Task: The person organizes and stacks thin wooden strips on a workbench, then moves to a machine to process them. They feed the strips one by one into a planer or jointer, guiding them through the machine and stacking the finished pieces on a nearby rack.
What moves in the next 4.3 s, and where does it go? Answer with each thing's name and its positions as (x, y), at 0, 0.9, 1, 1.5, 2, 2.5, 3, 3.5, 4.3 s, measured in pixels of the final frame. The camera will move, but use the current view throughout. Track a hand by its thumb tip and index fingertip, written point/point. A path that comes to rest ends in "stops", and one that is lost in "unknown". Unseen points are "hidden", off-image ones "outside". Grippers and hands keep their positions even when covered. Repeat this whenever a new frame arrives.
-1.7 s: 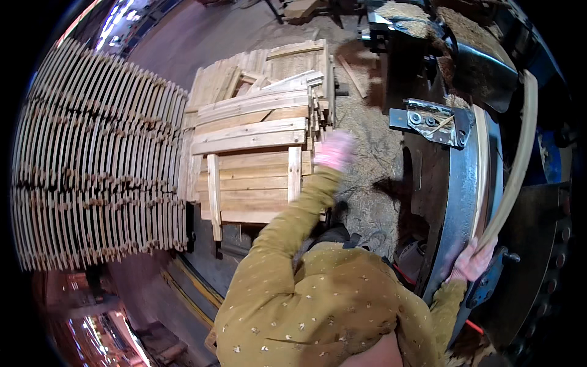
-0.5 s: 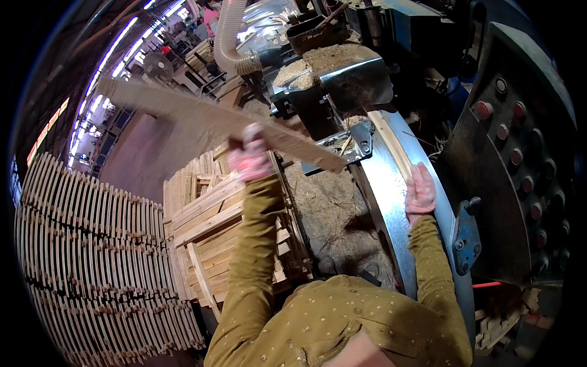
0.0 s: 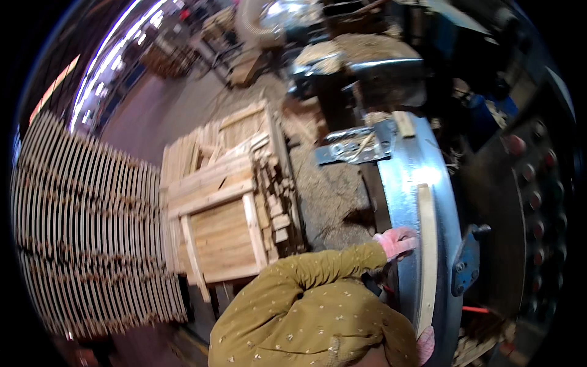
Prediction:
thin wooden strip: (427, 257) (423, 233) (424, 235) (414, 150) (401, 122) hidden hidden hidden hidden
thin wooden strip: (211, 199) (219, 219) (221, 222) (242, 103) (426, 245) (442, 120) (420, 228) (411, 154) (403, 140)
thin wooden strip: (209, 189) (209, 189) (209, 189) (209, 189) (209, 189) (209, 189) (217, 205) (204, 142) (442, 198)
left hand: (416, 239)/(415, 237) (206, 207)/(214, 215) (212, 209)/(216, 223) (260, 107)/(248, 109) (421, 238)/(419, 233) (227, 182)/(227, 191) (201, 203)/(211, 208) (202, 133)/(203, 129) (396, 213)/(397, 205)
right hand: (419, 322)/(435, 314) (415, 310)/(432, 300) (418, 310)/(433, 301) (424, 195)/(433, 181) (418, 322)/(434, 315) (437, 211)/(454, 202) (416, 302)/(434, 291) (426, 204)/(435, 191) (429, 278)/(448, 269)

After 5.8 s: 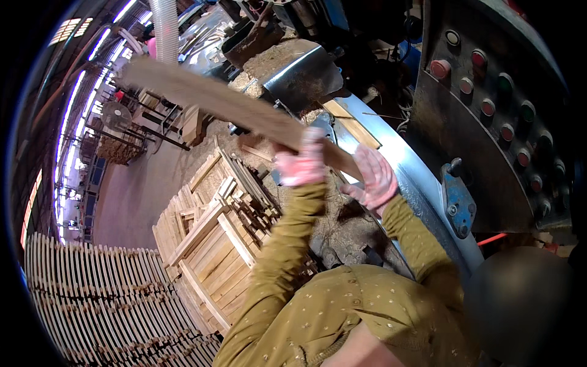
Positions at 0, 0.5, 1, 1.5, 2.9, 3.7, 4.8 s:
thin wooden strip: (243, 110) (385, 172) (292, 111) (348, 152) hidden hidden hidden
thin wooden strip: (196, 233) (196, 233) (200, 240) (200, 234) (334, 110) (355, 140) hidden
thin wooden strip: (237, 240) (237, 240) (237, 240) (237, 240) (230, 232) (165, 187) (324, 91)
left hand: (307, 126)/(291, 121) (311, 204)/(310, 200) (200, 234)/(203, 244) (191, 232)/(197, 236) (257, 246)/(238, 254) (161, 195)/(175, 178) (213, 264)/(203, 267)
right hand: (359, 177)/(370, 151) (427, 252)/(442, 236) (389, 175)/(400, 154) (420, 214)/(427, 195) (380, 175)/(389, 153) (395, 173)/(398, 158) (382, 159)/(387, 140)

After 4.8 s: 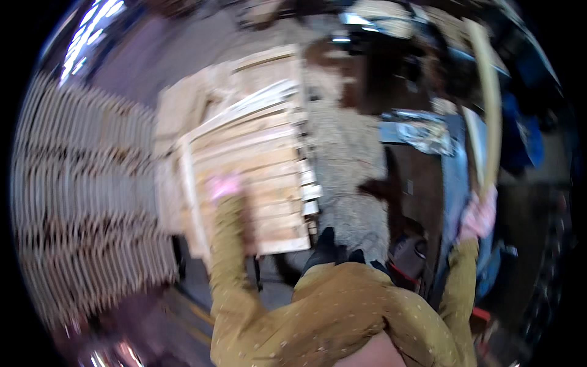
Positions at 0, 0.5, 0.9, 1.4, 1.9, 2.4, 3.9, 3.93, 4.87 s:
thin wooden strip: (490, 110) (466, 240) (473, 163) (480, 139) hidden hidden hidden hidden hidden
thin wooden strip: (193, 197) (194, 175) (195, 113) (466, 225) (466, 238) (403, 167) (463, 146) (463, 146) hidden
thin wooden strip: hidden (266, 258) (266, 258) (266, 258) (266, 258) hidden (315, 166) (345, 154) (491, 159)
left hand: (231, 171)/(215, 168) (207, 200)/(197, 209) (195, 132)/(211, 119) (462, 247)/(456, 247) (457, 264)/(446, 270) (402, 183)/(394, 182) (326, 167)/(329, 163) (364, 152)/(363, 147) (236, 230)/(241, 244)
right hand: (476, 196)/(490, 187) (438, 311)/(454, 303) (472, 214)/(482, 204) (443, 297)/(463, 288) (437, 308)/(451, 299) (465, 252)/(474, 246) (401, 210)/(411, 185) (396, 212)/(410, 185) (467, 226)/(482, 218)

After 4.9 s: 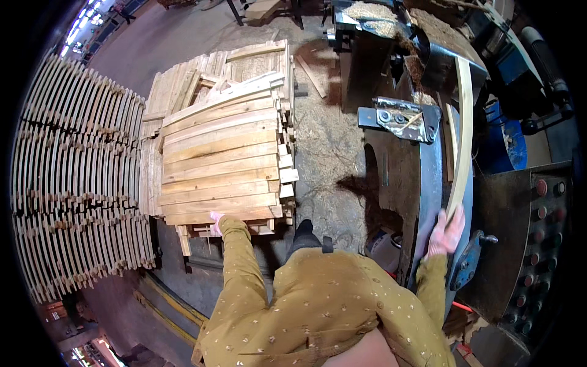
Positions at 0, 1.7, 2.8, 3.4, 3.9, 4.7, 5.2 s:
thin wooden strip: (220, 217) (479, 127) (447, 142) (447, 108) hidden hidden hidden
thin wooden strip: (218, 205) (217, 205) (253, 62) (435, 245) (457, 85) (449, 150) (453, 122)
thin wooden strip: (216, 193) (216, 193) (216, 193) (216, 193) (211, 198) (240, 131) (448, 227)
left hand: (214, 210)/(217, 225) (246, 189)/(241, 192) (240, 93)/(262, 97) (404, 204)/(401, 195) (212, 188)/(218, 206) (260, 110)/(257, 110) (439, 241)/(431, 235)
right hand: (444, 215)/(460, 208) (455, 197)/(472, 190) (447, 184)/(453, 175) (411, 315)/(430, 311) (447, 176)/(464, 169) (448, 200)/(463, 191) (418, 302)/(432, 297)

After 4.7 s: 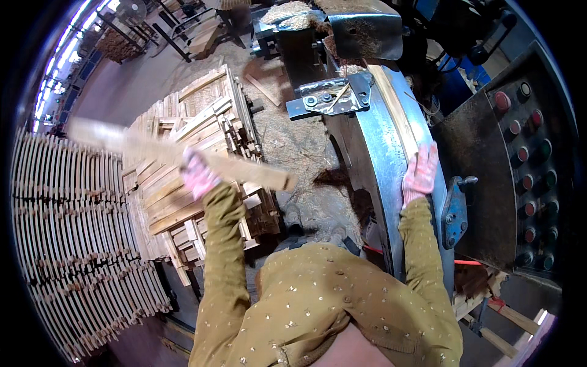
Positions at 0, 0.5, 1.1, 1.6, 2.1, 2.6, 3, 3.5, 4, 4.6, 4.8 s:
thin wooden strip: (394, 110) (385, 80) hidden hidden hidden hidden hidden hidden hidden hidden hidden
thin wooden strip: (183, 156) (410, 183) (408, 56) (404, 188) (396, 114) (375, 81) hidden hidden hidden hidden hidden
thin wooden strip: (182, 216) (182, 216) (189, 212) (202, 220) (191, 116) (421, 184) (424, 83) (402, 171) (395, 117) (380, 82) hidden
thin wooden strip: (187, 200) (187, 200) (187, 200) (187, 200) (187, 200) (187, 200) (187, 200) (192, 203) (170, 164) (421, 205) (432, 157)
left hand: (196, 134)/(198, 135) (410, 202)/(403, 199) (199, 200)/(204, 210) (194, 212)/(200, 219) (193, 100)/(200, 92) (391, 189)/(383, 178) (251, 202)/(231, 203) (195, 193)/(206, 202) (164, 164)/(166, 170) (343, 187)/(331, 177) (255, 188)/(231, 188)
right hand: (410, 159)/(422, 144) (413, 273)/(427, 263) (416, 154)/(435, 144) (412, 272)/(427, 259) (416, 164)/(424, 150) (416, 267)/(435, 257) (415, 169)/(437, 157) (414, 256)/(427, 245) (422, 172)/(429, 160) (415, 282)/(433, 274) (423, 253)/(442, 245)

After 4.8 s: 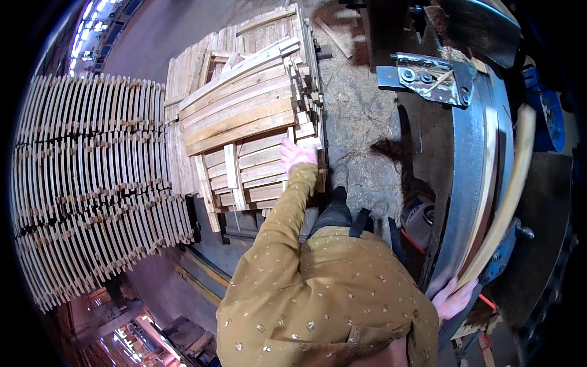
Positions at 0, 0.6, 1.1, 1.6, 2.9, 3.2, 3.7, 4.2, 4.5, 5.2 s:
thin wooden strip: (510, 197) (499, 93) (505, 149) hidden hidden hidden hidden hidden hidden hidden
thin wooden strip: (240, 134) (245, 135) (264, 144) (494, 102) (473, 222) (494, 133) hidden hidden hidden hidden
thin wooden strip: (238, 121) (238, 121) (238, 121) (238, 121) (251, 141) (246, 99) (493, 138) (524, 98) (501, 79) (494, 129)
thin wooden strip: (237, 109) (237, 109) (237, 109) (237, 109) (237, 109) (237, 109) (237, 109) (237, 109) (241, 117) (246, 65)
left hand: (315, 146)/(288, 140) (238, 124)/(251, 129) (262, 131)/(265, 143) (500, 160)/(490, 136) (251, 132)/(252, 144) (252, 92)/(248, 94) (485, 191)/(480, 177) (291, 107)/(293, 112) (243, 111)/(248, 110) (270, 75)/(271, 79)
right hand: (457, 279)/(476, 280) (478, 208)/(498, 202) (473, 232)/(483, 224) (468, 204)/(492, 194) (436, 297)/(454, 294) (484, 204)/(498, 195) (460, 238)/(479, 234) (491, 199)/(511, 200) (480, 184)/(501, 177) (489, 193)/(503, 186)

